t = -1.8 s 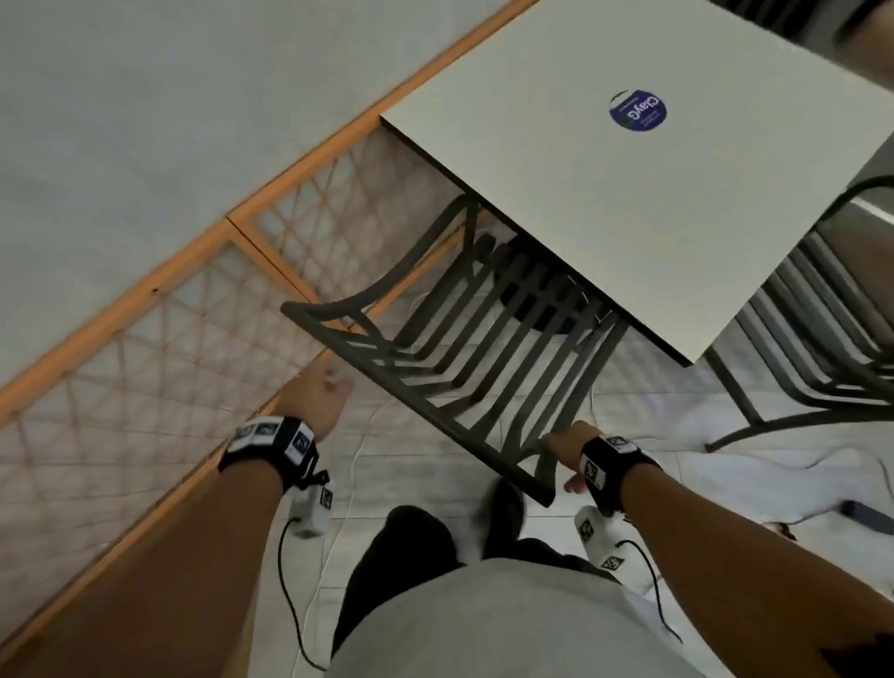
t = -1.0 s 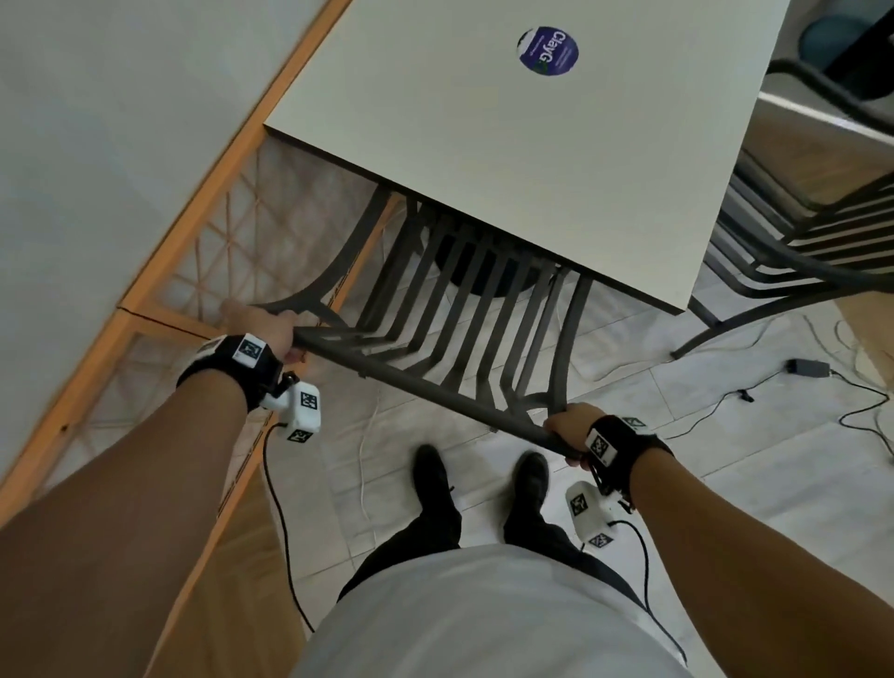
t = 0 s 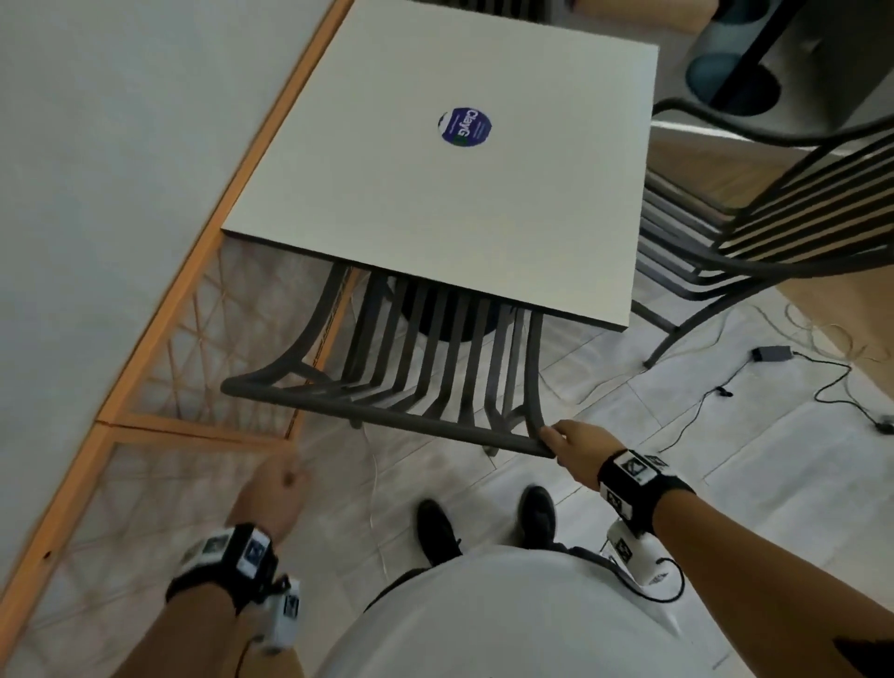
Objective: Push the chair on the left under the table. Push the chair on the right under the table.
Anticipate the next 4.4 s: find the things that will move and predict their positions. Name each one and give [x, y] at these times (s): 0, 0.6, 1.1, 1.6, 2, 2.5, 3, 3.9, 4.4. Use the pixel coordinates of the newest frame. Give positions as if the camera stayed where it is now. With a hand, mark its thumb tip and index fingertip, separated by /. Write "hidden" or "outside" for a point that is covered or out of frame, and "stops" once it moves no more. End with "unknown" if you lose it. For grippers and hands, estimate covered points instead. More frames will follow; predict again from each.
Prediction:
dark slatted metal armchair: [754, 224] [754, 224] [754, 224] [754, 224] [754, 224] [754, 224] [724, 220] [712, 234] [701, 232]
left hand: [308, 468]/[298, 456] [400, 552]/[388, 550] [548, 538]/[532, 540] [664, 442]/[636, 447] [724, 308]/[709, 318] [801, 287]/[784, 300] outside/[832, 237] [876, 257]/[855, 267] outside
right hand: [543, 426]/[551, 450] [675, 551]/[675, 546] unknown

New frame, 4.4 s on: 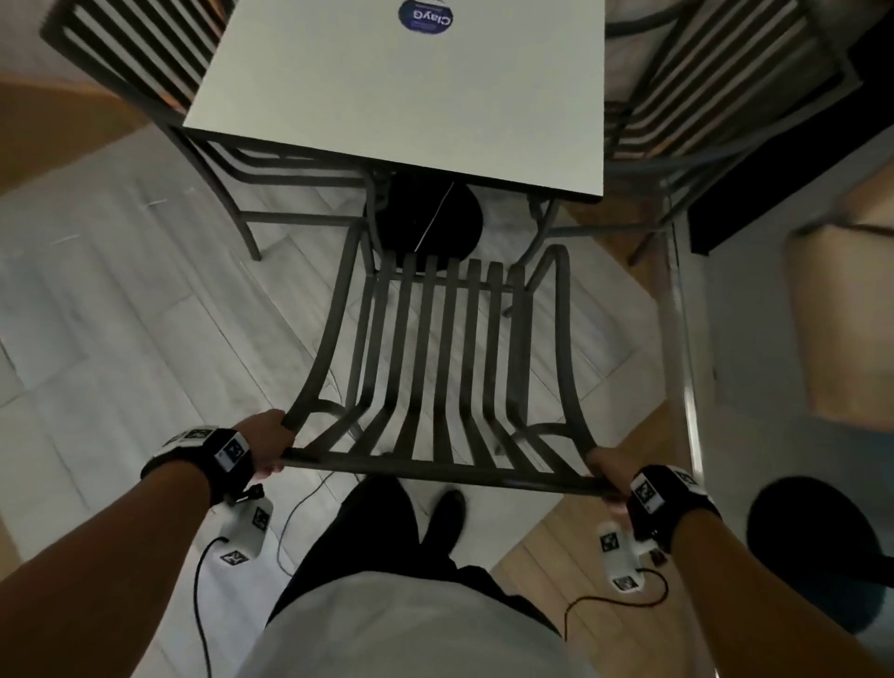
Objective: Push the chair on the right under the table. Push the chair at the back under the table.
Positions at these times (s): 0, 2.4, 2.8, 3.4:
dark slatted metal armchair: [447, 377] [421, 304] stops

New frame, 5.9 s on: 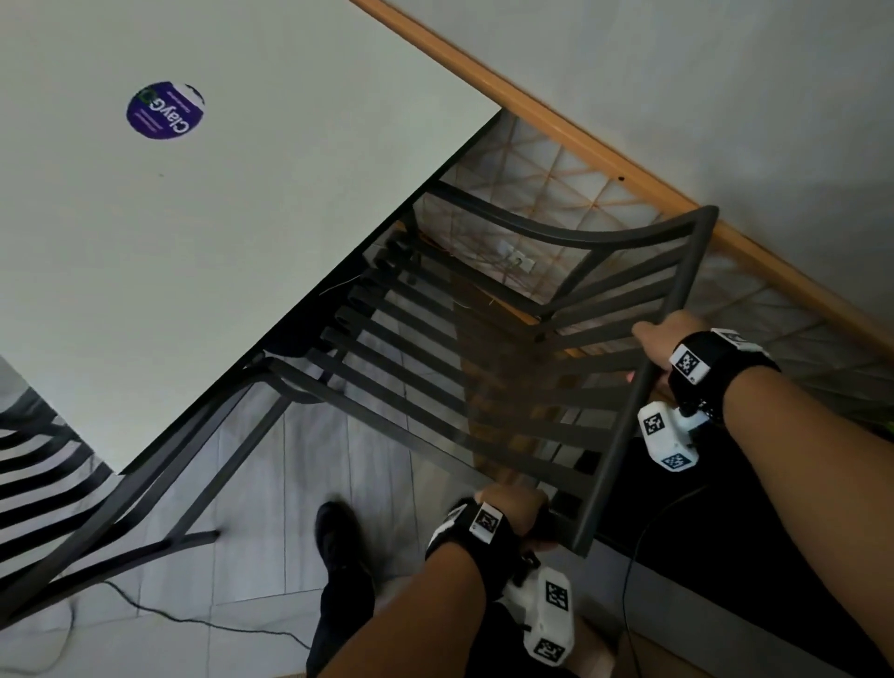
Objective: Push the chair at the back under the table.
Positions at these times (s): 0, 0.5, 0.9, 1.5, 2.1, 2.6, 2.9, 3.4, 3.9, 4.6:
dark slatted metal armchair: [503, 356] [512, 357] [487, 338] [459, 328] [440, 327] [449, 317] [451, 332] [452, 344] [452, 333] [439, 356]
left hand: [549, 497]/[540, 498] [535, 481]/[525, 482] [501, 469]/[498, 478] [447, 455]/[439, 468] [396, 412]/[380, 426] [501, 457]/[467, 444] [465, 488]/[445, 428] [451, 508]/[437, 446] [454, 492]/[444, 433] [444, 462]/[416, 439]
right hand: [629, 329]/[646, 350] [640, 336]/[652, 345] [609, 317]/[616, 332] [548, 301]/[553, 310] [599, 295]/[613, 318] [571, 225]/[589, 256] [581, 255]/[595, 260] [589, 279]/[609, 274] [581, 266]/[596, 267] [632, 261]/[619, 291]

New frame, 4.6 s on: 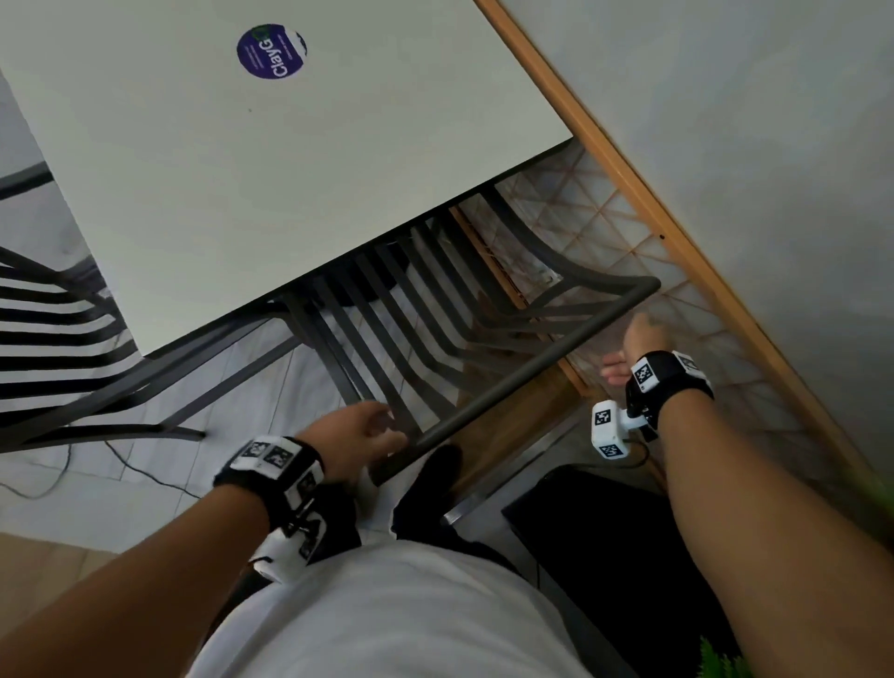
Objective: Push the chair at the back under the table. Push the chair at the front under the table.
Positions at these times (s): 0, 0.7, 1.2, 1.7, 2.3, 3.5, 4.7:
dark slatted metal armchair: [77, 356] [77, 356] [77, 356] [77, 356] [77, 356] outside [16, 298]
left hand: [407, 437]/[393, 410] [170, 610]/[158, 601] outside outside outside outside outside
right hand: [638, 318]/[619, 341] [456, 521]/[467, 528] [266, 558]/[283, 559] [12, 454]/[17, 458] outside outside outside

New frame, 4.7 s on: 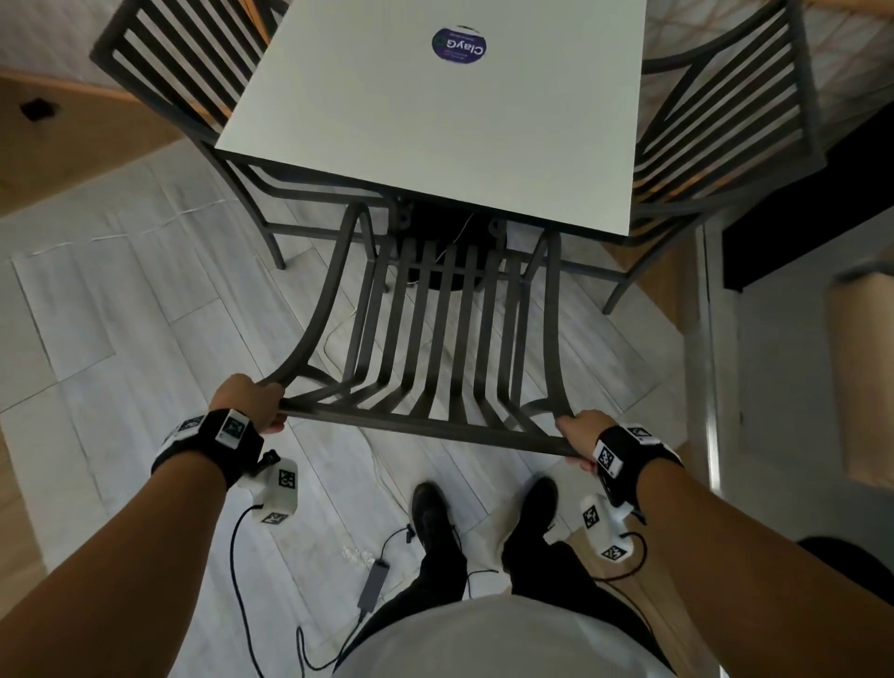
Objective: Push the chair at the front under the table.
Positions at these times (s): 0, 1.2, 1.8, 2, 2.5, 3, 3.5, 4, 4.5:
dark slatted metal armchair: [196, 84] [196, 84] [196, 84] [196, 84] [196, 84] [196, 84] [223, 40] [236, 51] [225, 39]
dark slatted metal armchair: [433, 350] [409, 341] stops

